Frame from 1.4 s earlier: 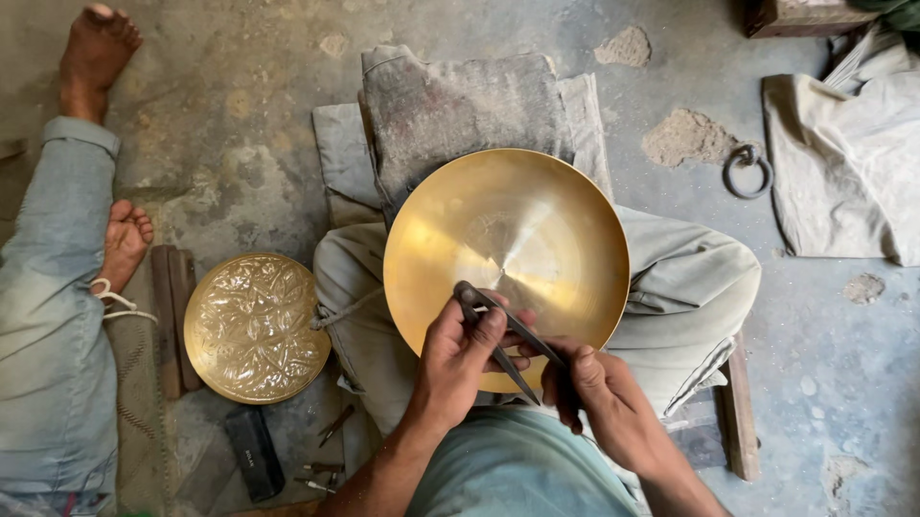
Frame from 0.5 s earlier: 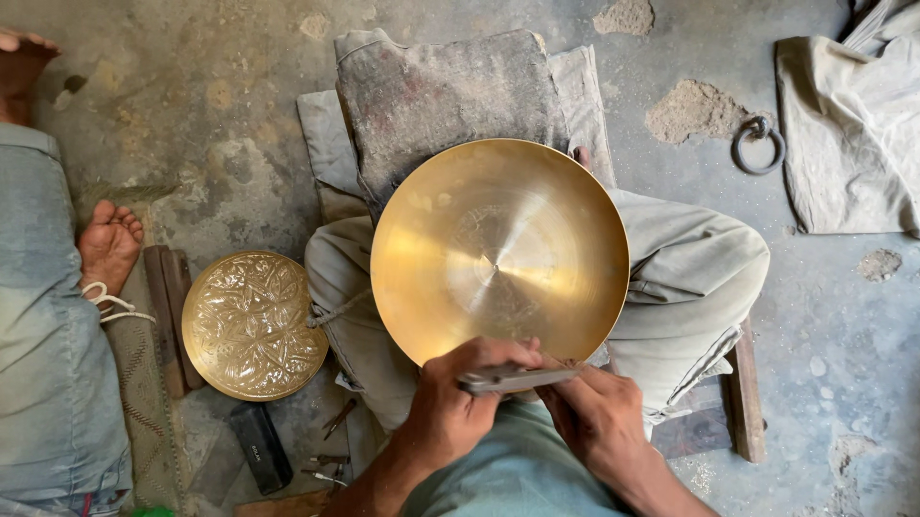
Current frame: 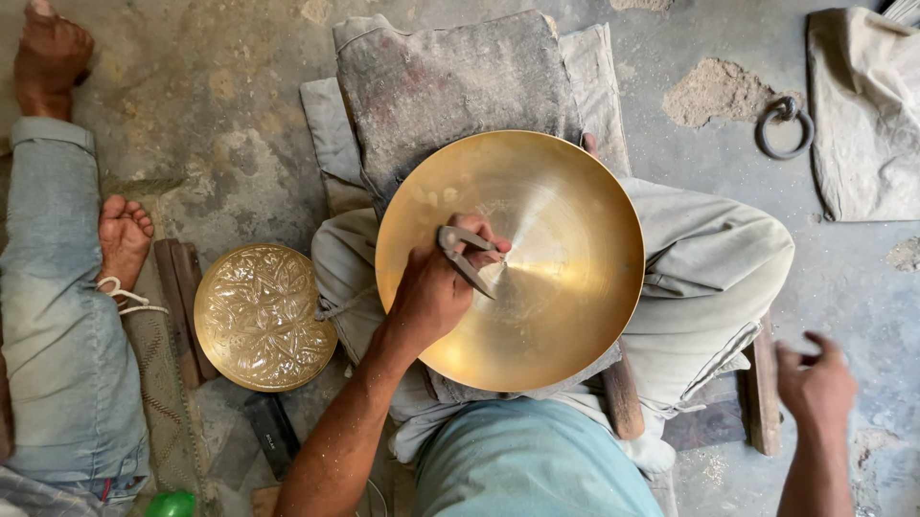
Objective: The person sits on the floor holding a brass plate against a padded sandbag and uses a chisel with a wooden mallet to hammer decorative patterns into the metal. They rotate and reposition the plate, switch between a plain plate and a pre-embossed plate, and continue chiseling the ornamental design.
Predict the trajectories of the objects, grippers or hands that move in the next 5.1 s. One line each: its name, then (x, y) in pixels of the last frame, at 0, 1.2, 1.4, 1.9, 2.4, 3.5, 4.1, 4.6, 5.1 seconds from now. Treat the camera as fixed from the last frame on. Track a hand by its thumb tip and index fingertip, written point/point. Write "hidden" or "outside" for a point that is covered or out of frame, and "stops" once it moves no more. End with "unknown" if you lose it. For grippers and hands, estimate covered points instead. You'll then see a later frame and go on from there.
dark metal divider compass: (470, 256) (490, 284) (505, 273) (522, 265) (529, 265) (443, 309) (433, 322) (435, 329) (440, 303)
flat wooden mallet stick: (763, 385) (655, 308) (763, 329) (676, 430) hidden hidden hidden hidden hidden
left hand: (495, 251)/(487, 241) (498, 262)/(509, 255) (508, 262)/(515, 247) (515, 258)/(534, 242) (483, 273)/(490, 252) (441, 355)/(437, 346) (432, 371)/(439, 351) (432, 378)/(442, 348) (420, 331)/(411, 308)
right hand: (775, 326)/(809, 316) (677, 315)/(676, 269) (751, 326)/(759, 276) (764, 341)/(791, 329) (520, 222)/(527, 241) (418, 305)/(453, 278) (402, 327)/(448, 290) (411, 344)/(452, 296) (426, 307)/(474, 285)

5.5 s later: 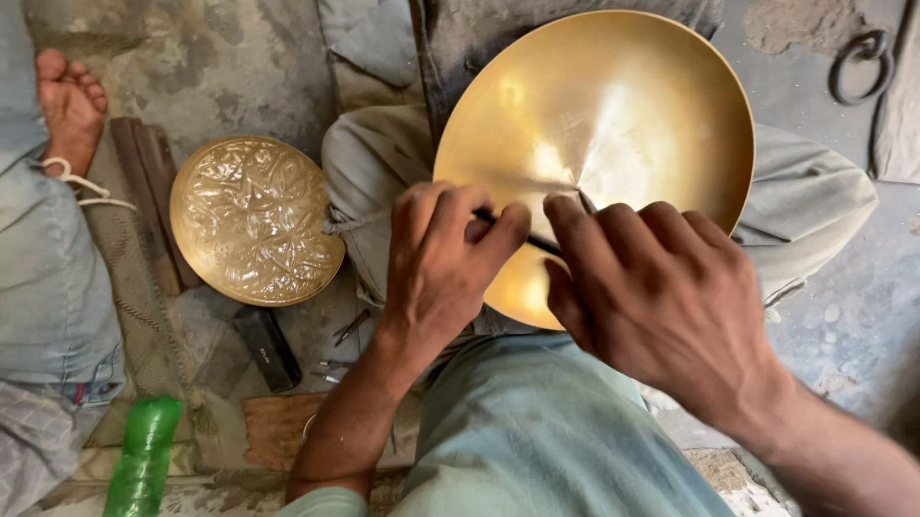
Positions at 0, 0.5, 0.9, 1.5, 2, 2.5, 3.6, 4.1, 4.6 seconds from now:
dark metal divider compass: (553, 233) (543, 138) (510, 139) (572, 110) (511, 142) (554, 103) (523, 137) (583, 70) (498, 133)
left hand: (489, 230)/(518, 213) (426, 227)/(394, 189) (456, 227)/(440, 192) (456, 251)/(428, 209) (457, 156)/(456, 118) (463, 259)/(454, 229) (452, 187)/(444, 157) (444, 172)/(442, 150) (465, 88)/(474, 36)
right hand: (573, 260)/(576, 210) (527, 171)/(583, 195) (504, 185)/(537, 198) (567, 127)/(599, 159) (518, 177)/(538, 202) (545, 133)/(570, 161) (545, 183)/(552, 186) (573, 92)/(603, 117) (516, 167)/(527, 173)

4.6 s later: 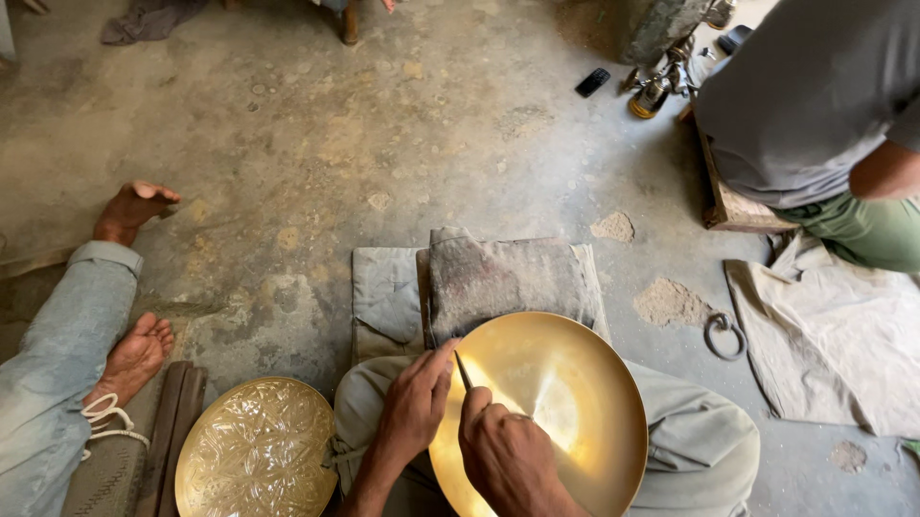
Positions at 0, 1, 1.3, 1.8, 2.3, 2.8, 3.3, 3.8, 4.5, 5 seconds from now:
dark metal divider compass: (471, 392) (497, 377) (509, 363) (486, 391) (482, 386) (505, 371) (467, 432) (523, 393) (556, 264) (592, 425)
left hand: (450, 364)/(455, 334) (439, 365)/(436, 341) (452, 473)/(436, 446) (440, 380)/(440, 351) (438, 435)/(425, 402) (420, 473)/(419, 451) (433, 399)/(434, 374) (527, 427)/(515, 373) (539, 471)/(508, 409) (533, 444)/(492, 383)
right hand: (485, 416)/(493, 421) (505, 400)/(516, 410) (506, 383)/(522, 397) (495, 414)/(510, 420) (496, 416)/(503, 423) (498, 393)/(522, 406) (488, 450)/(487, 429) (541, 409)/(556, 413) (570, 256)/(584, 244) (571, 453)/(612, 420)

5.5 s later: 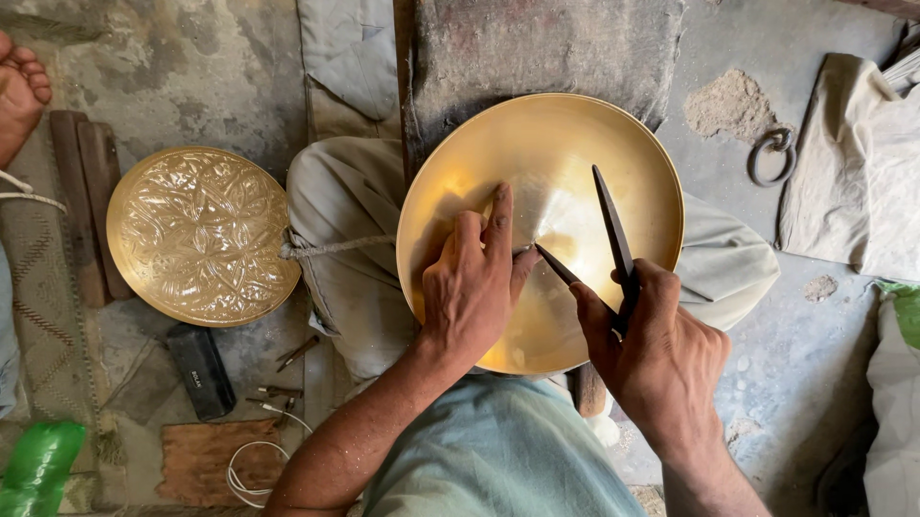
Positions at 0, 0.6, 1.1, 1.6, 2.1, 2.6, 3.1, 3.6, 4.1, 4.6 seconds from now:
dark metal divider compass: (607, 261) (600, 260) (554, 175) (501, 209) (489, 242) (492, 296) (450, 291) (441, 294) (438, 294) (478, 268)
left hand: (538, 257)/(501, 184) (539, 258)/(501, 185) (536, 259)/(500, 185) (523, 259)/(504, 187) (492, 275)/(476, 255) (461, 345)/(462, 312) (438, 344)/(441, 328) (429, 356)/(436, 337) (423, 360)/(438, 333) (424, 247)/(409, 215)
right hand: (575, 294)/(641, 267) (572, 290)/(631, 265) (545, 190)/(582, 220) (516, 246)/(547, 246) (476, 247)/(500, 245) (457, 275)/(511, 274) (408, 288)/(464, 276) (405, 289)/(464, 274) (404, 294)/(468, 274) (478, 268)/(517, 281)

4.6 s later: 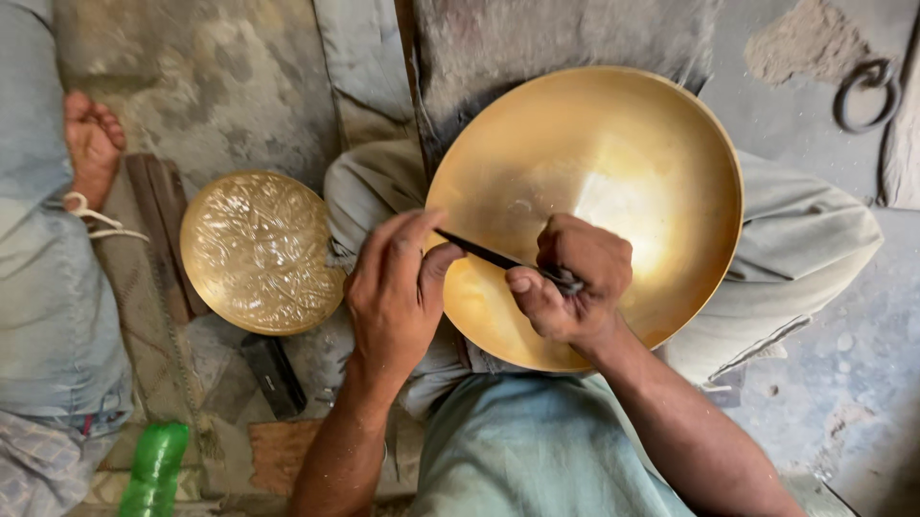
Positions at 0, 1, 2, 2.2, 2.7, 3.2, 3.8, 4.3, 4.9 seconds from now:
dark metal divider compass: (510, 263) outside (651, 254) (650, 252) (650, 253) (599, 200) (506, 235) (529, 292) (500, 289)
left hand: (453, 246)/(432, 215) (508, 288)/(491, 257) (574, 246)/(543, 190) (578, 245)/(543, 190) (576, 246)/(543, 189) (573, 248)/(544, 190) (565, 261)/(552, 221) (478, 310)/(492, 285) (477, 340)/(487, 296)
right hand: (509, 263)/(555, 272) outside (625, 290)/(687, 304) (624, 289)/(684, 304) (626, 292)/(685, 308) (595, 225)/(641, 266) (512, 273)/(545, 214) (516, 293)/(563, 284) (465, 275)/(519, 279)

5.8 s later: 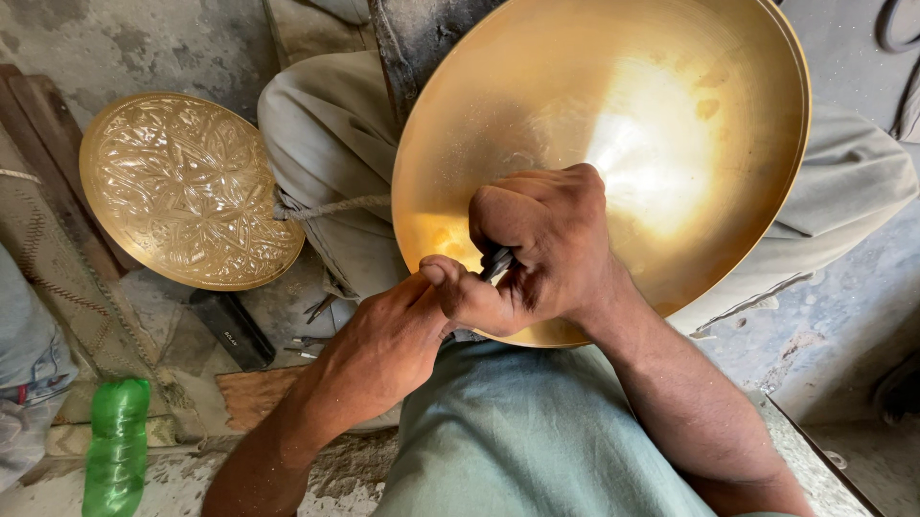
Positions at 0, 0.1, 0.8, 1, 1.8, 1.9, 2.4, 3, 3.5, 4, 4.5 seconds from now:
dark metal divider compass: (490, 270) (504, 255) (577, 146) (508, 165) (531, 124) (513, 134) (542, 138) (532, 94) (475, 177) (507, 116) (505, 138)
left hand: (447, 321)/(461, 289) (447, 294)/(456, 255) (420, 202)/(380, 145) (417, 202)/(389, 145) (434, 265)/(409, 215) (436, 247)/(409, 202) (381, 185)/(386, 139) (431, 258)/(412, 206) (403, 114)/(422, 57) (432, 249)/(438, 209) (370, 99)/(390, 50)
right hand: (443, 256)/(512, 253) (462, 238)/(529, 243) (563, 193)/(612, 225) (499, 214)/(553, 234) (508, 164)/(569, 206) (495, 185)/(555, 215) (559, 209)/(586, 183) (525, 138)/(582, 161) (508, 208)/(540, 203) (513, 178)/(557, 181) (508, 182)/(554, 190)

